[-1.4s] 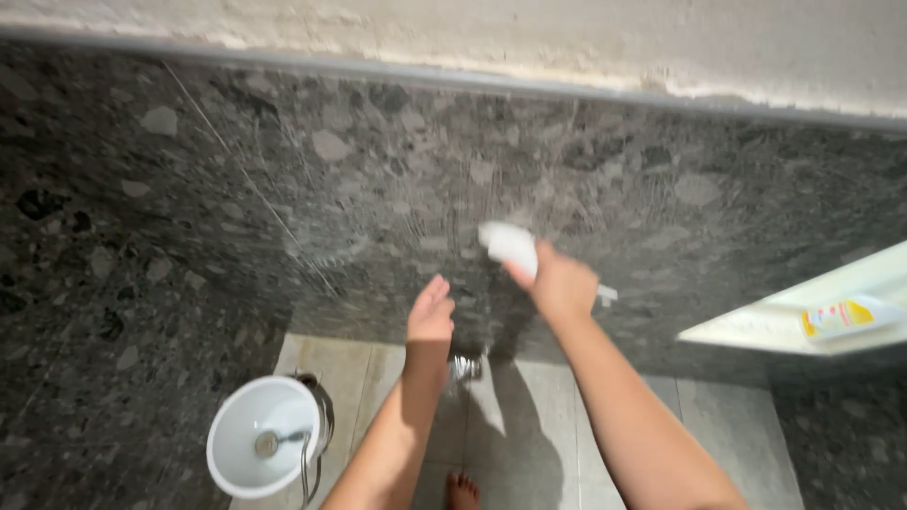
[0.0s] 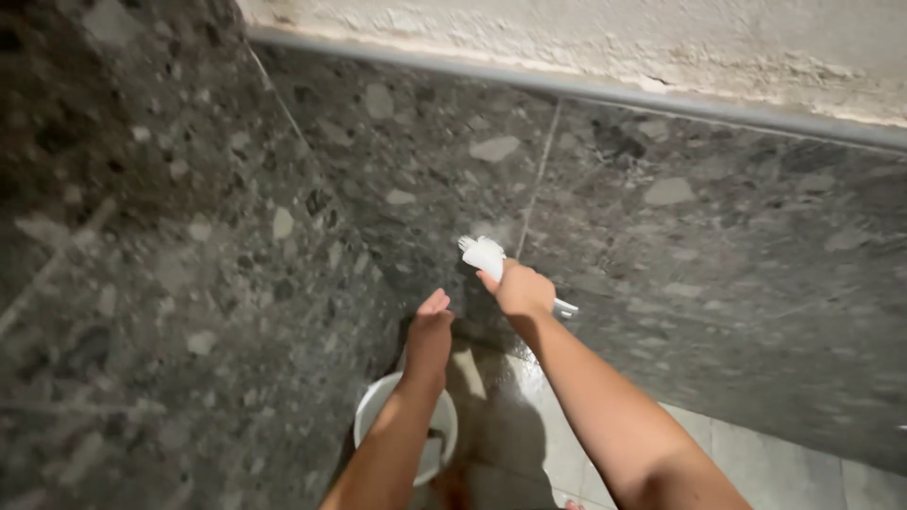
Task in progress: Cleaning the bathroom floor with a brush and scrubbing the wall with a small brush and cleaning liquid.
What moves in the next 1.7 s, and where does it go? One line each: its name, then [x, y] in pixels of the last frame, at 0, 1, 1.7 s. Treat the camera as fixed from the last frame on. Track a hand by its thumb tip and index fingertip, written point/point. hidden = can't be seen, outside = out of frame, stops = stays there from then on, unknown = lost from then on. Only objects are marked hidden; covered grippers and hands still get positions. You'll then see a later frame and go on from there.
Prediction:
small white scrub brush: [490, 261] [534, 199] [390, 110]
left hand: [446, 314]/[439, 292] [471, 291]/[469, 270] [408, 247]/[403, 217]
right hand: [481, 276]/[505, 273] [516, 211]/[554, 219] [379, 129]/[418, 138]

